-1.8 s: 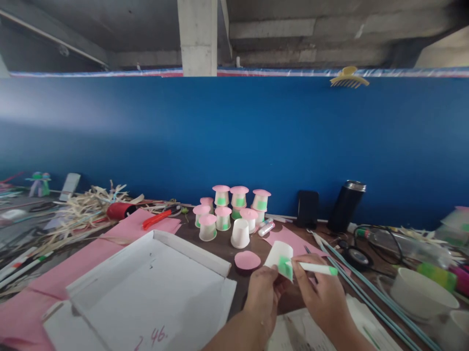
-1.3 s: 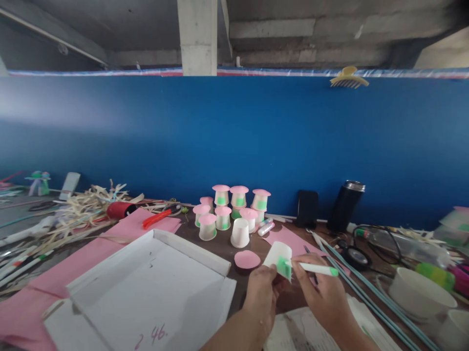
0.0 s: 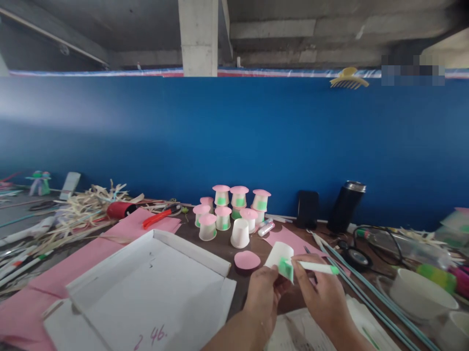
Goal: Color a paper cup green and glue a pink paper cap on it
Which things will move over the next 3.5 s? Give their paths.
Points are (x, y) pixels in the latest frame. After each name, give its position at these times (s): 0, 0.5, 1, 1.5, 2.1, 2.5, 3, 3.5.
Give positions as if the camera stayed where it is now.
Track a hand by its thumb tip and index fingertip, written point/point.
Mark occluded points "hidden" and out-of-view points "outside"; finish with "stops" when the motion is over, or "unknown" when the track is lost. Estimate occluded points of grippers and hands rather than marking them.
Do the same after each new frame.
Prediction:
white paper cup with green patch: (281, 260) (282, 259) (280, 250) (280, 243) (293, 249) (287, 253) (285, 254) (283, 255)
white marker with green end: (315, 267) (314, 270) (343, 278) (324, 270) (324, 272) (315, 277) stops
left hand: (280, 263)/(283, 266) (279, 262)/(281, 266) (271, 257)/(274, 258) (270, 252)/(272, 253) (285, 262)/(286, 263) (297, 270)/(294, 271) (296, 269)/(291, 276) (294, 268)/(290, 276)
right hand: (298, 266)/(295, 263) (295, 269)/(293, 269) (317, 266)/(314, 253) (308, 255)/(305, 251) (297, 261)/(297, 263) (287, 263)/(292, 272) (286, 265)/(291, 273) (282, 265)/(288, 277)

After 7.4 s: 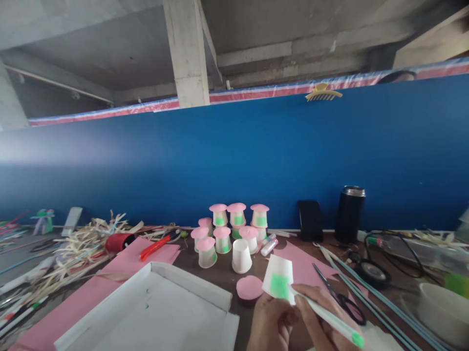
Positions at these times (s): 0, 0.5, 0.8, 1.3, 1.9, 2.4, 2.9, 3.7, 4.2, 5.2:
white paper cup with green patch: (279, 279) (280, 278) (279, 277) (281, 273) (277, 268) (278, 270) (279, 269) (281, 270) stops
white marker with green end: (327, 317) (319, 312) (318, 311) (345, 309) (342, 310) (336, 307) (331, 308) (326, 307) stops
left hand: (294, 304)/(292, 300) (297, 301)/(296, 305) (295, 302)/(293, 310) (281, 289)/(276, 290) (276, 283)/(273, 285) (279, 285)/(276, 285) (277, 283)/(276, 285) (278, 285)/(278, 288) (278, 285)/(278, 289) (280, 286)/(281, 291)
right hand: (302, 304)/(295, 290) (299, 304)/(291, 292) (297, 303)/(290, 292) (317, 296)/(309, 284) (315, 303)/(306, 280) (311, 309)/(303, 282) (312, 303)/(299, 281) (302, 300)/(297, 288) stops

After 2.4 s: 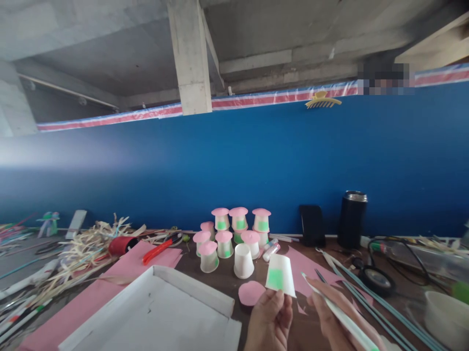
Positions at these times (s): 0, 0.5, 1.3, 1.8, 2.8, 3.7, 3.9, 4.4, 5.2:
white marker with green end: (339, 314) (334, 314) (329, 313) (328, 312) (327, 311) (330, 310) (330, 310) (332, 310) (333, 310)
left hand: (282, 290)/(278, 290) (279, 288)/(278, 291) (280, 290)/(280, 294) (281, 290)/(280, 294) (283, 292)/(283, 297) stops
right hand: (314, 316)/(305, 288) (315, 309)/(301, 287) (304, 307)/(299, 294) (305, 304)/(298, 296) (305, 305)/(299, 295) (305, 304)/(300, 298) (305, 303)/(300, 298) (307, 300)/(302, 296) (308, 302)/(303, 295)

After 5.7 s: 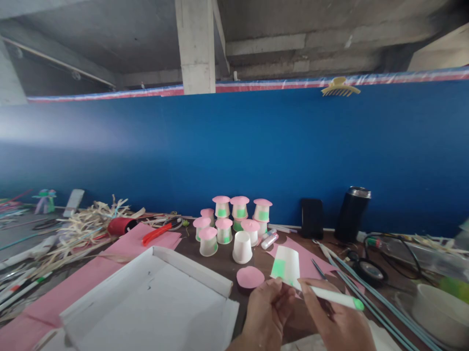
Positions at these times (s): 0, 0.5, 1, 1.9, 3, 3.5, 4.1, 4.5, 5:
white marker with green end: (329, 295) (328, 295) (331, 298) (338, 301) (326, 296) (331, 295) (328, 297) (328, 296) (324, 297)

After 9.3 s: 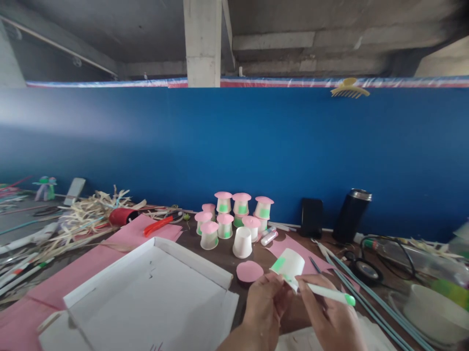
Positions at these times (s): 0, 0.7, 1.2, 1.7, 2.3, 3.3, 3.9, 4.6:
white marker with green end: (324, 292) (325, 293) (319, 293) (333, 297) (332, 300) (323, 294) (324, 293) (327, 294)

